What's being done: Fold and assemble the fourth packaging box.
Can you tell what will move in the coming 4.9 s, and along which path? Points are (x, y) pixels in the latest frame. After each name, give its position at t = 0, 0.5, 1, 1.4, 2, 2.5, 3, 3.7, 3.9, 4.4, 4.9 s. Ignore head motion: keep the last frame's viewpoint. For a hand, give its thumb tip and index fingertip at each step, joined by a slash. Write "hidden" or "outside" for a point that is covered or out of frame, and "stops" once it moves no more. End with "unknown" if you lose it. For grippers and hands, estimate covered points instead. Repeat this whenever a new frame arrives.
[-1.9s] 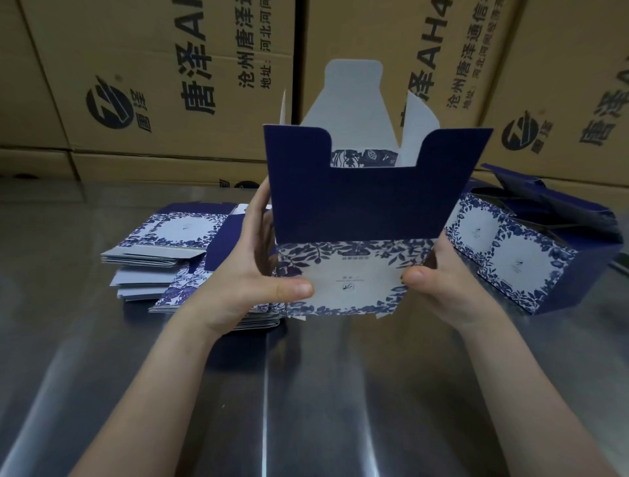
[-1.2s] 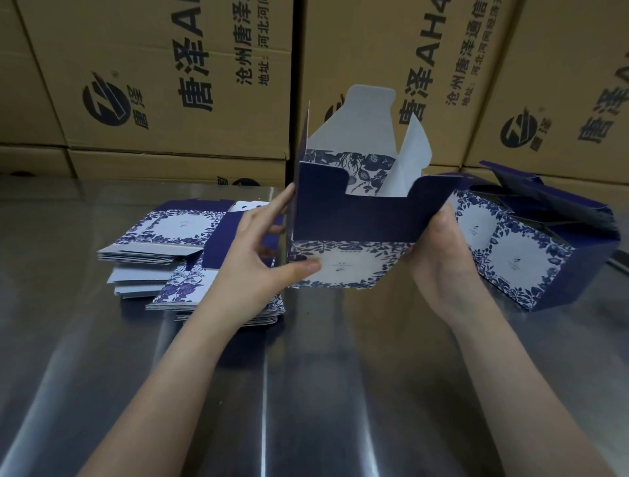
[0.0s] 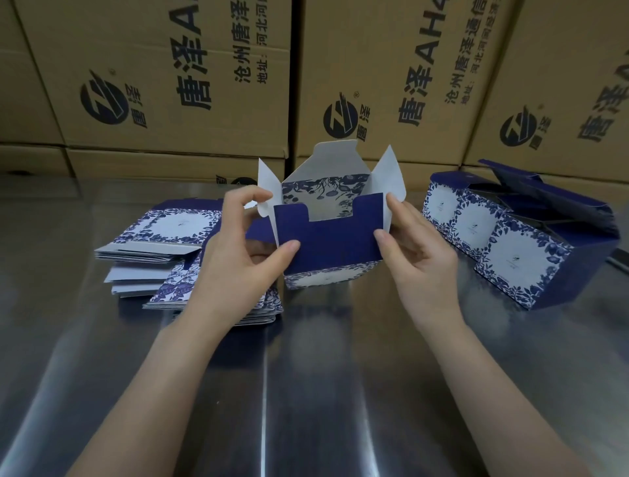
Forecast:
navy and white floral packaging box: (331, 224) (326, 227) (337, 237) (346, 242) (347, 242) (341, 247) (344, 247) (341, 250) (340, 253) stops
left hand: (297, 243)/(271, 199) (301, 250)/(271, 205) (290, 257)/(281, 193) (296, 261)/(308, 206) (320, 247)/(330, 210) (312, 256)/(317, 207) (315, 258)/(309, 198) (315, 258)/(309, 204) (316, 242)/(286, 203) (299, 235)/(294, 221) (309, 237)/(296, 213)
right hand: (380, 234)/(394, 195) (372, 243)/(382, 216) (379, 255)/(395, 183) (385, 240)/(379, 188) (386, 237)/(384, 184) (387, 234)/(406, 182) (386, 242)/(395, 195) (365, 239)/(389, 198) (364, 240)/(379, 201) (367, 235)/(374, 206) (368, 234)/(405, 182)

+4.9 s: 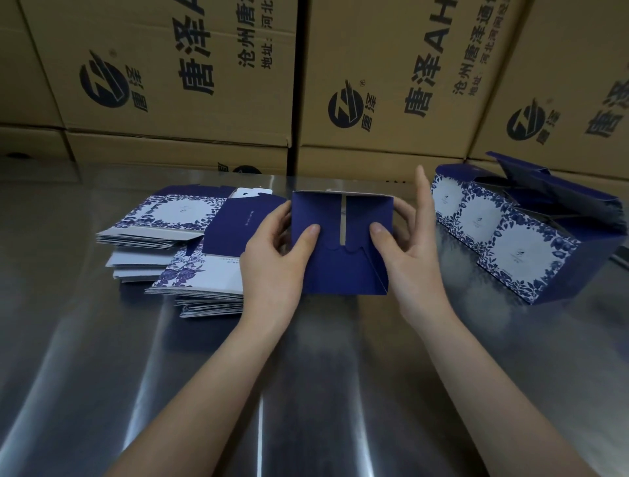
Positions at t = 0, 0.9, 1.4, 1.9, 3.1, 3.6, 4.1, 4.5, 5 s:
navy and white floral packaging box: (342, 242) (340, 241) (339, 248) (339, 251) (350, 205) (350, 208) (368, 208) (349, 254) (349, 265)
left hand: (314, 225)/(301, 201) (339, 249)/(292, 181) (335, 253)/(298, 189) (332, 250)/(297, 197) (307, 241)/(304, 224) (332, 272)/(327, 213) (314, 236)/(315, 207) (283, 195)/(292, 197) (322, 230)/(312, 214)
right hand: (375, 223)/(415, 170) (354, 236)/(374, 184) (342, 251)/(369, 202) (345, 248)/(374, 210) (391, 220)/(401, 199) (361, 234)/(406, 188) (384, 229)/(394, 199) (417, 250)/(371, 237) (390, 251)/(374, 212)

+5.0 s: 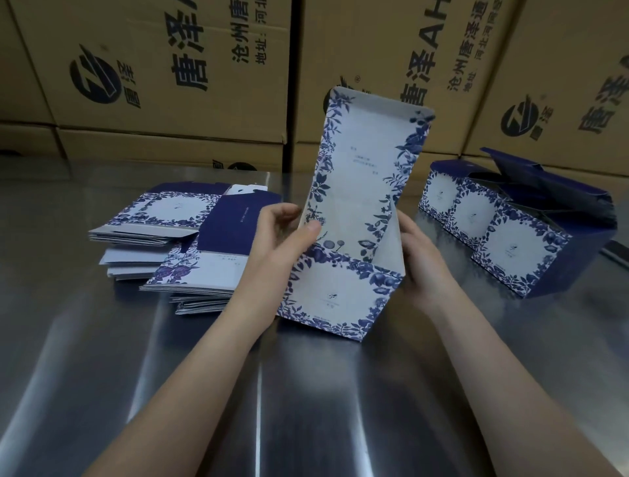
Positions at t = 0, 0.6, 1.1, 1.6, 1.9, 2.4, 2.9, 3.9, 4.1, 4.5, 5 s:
navy and white floral packaging box: (344, 261) (339, 250) (345, 245) (361, 236) (367, 238) (355, 239) (357, 241) (337, 246) (347, 254) (348, 264) (347, 266)
left hand: (317, 225)/(307, 210) (290, 223)/(300, 203) (303, 235)/(299, 206) (317, 264)/(306, 203) (318, 278)/(308, 209) (303, 277)/(292, 215) (306, 277)/(297, 212) (289, 246)/(272, 179) (295, 237)/(291, 186) (315, 224)/(307, 191) (310, 238)/(329, 220)
right hand: (385, 246)/(369, 208) (441, 220)/(428, 190) (395, 221)/(374, 197) (321, 258)/(325, 266) (314, 275)/(317, 272) (312, 264)/(320, 271) (307, 266)/(320, 275) (452, 186)/(435, 162) (399, 202)/(402, 186) (386, 201)/(384, 188) (390, 203)/(374, 165)

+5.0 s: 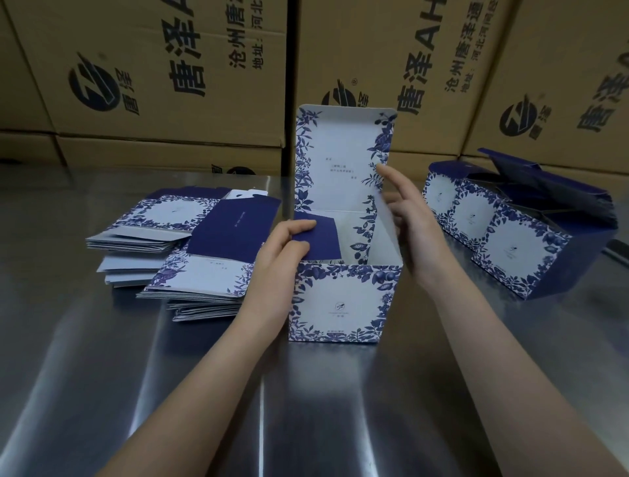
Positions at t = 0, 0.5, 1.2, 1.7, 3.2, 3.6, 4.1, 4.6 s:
navy and white floral packaging box: (344, 270) (343, 272) (336, 280) (335, 280) (337, 278) (340, 281) (341, 278) (342, 274)
left hand: (306, 243)/(325, 225) (291, 215)/(314, 215) (299, 229)/(310, 217) (294, 224)/(297, 214) (300, 242)/(307, 205) (300, 239)/(302, 207) (302, 234)/(301, 207) (302, 233)/(294, 203)
right hand: (386, 207)/(370, 168) (370, 217)/(371, 180) (361, 232)/(367, 185) (362, 233)/(368, 185) (364, 224)/(364, 229) (370, 236)/(375, 257) (380, 242)/(375, 254) (373, 234)/(362, 225)

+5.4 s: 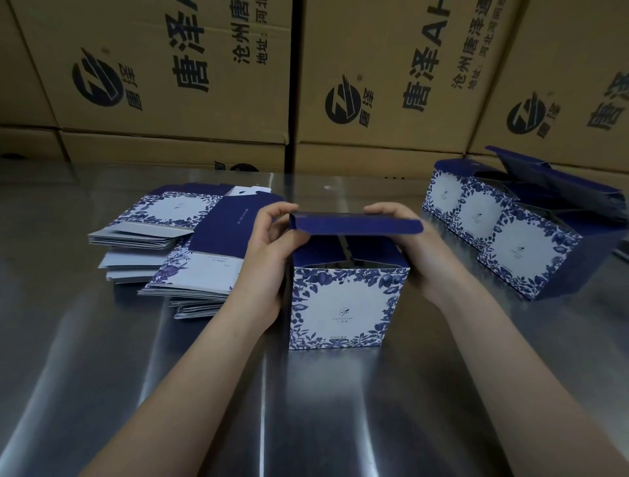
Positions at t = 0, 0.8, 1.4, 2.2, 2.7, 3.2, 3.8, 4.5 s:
navy and white floral packaging box: (346, 277) (343, 278) (343, 274) (336, 265) (338, 265) stops
left hand: (309, 232)/(301, 209) (309, 238)/(310, 219) (339, 246)/(329, 218) (336, 250)/(339, 233) (318, 246)/(327, 231) (314, 247)/(325, 236) (335, 247)/(337, 233) (339, 241)/(346, 234)
right hand: (373, 227)/(362, 213) (372, 235)/(361, 216) (362, 271)/(354, 235) (352, 250)/(348, 229) (366, 248)/(356, 228) (372, 248)/(360, 231) (357, 255)/(354, 231) (348, 247)/(351, 233)

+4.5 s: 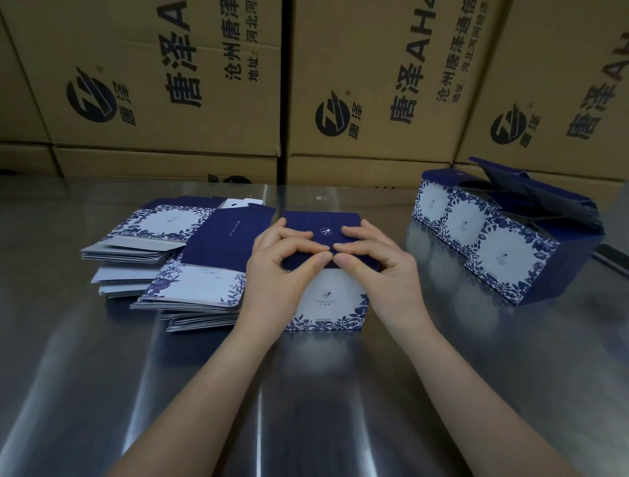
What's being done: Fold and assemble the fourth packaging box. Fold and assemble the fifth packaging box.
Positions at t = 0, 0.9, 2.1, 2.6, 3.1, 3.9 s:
navy and white floral packaging box: (323, 271) (318, 266) (404, 204) (411, 200) stops
flat navy and white floral box blank: (190, 237) (190, 237) (190, 237) (190, 237) (194, 236) (301, 211)
left hand: (327, 252)/(332, 246) (301, 249)/(271, 208) unknown
right hand: (336, 258)/(338, 245) (336, 274)/(336, 238) (408, 207)/(417, 181) (298, 217)/(301, 199) (273, 265)/(267, 258) (369, 229)/(372, 212)

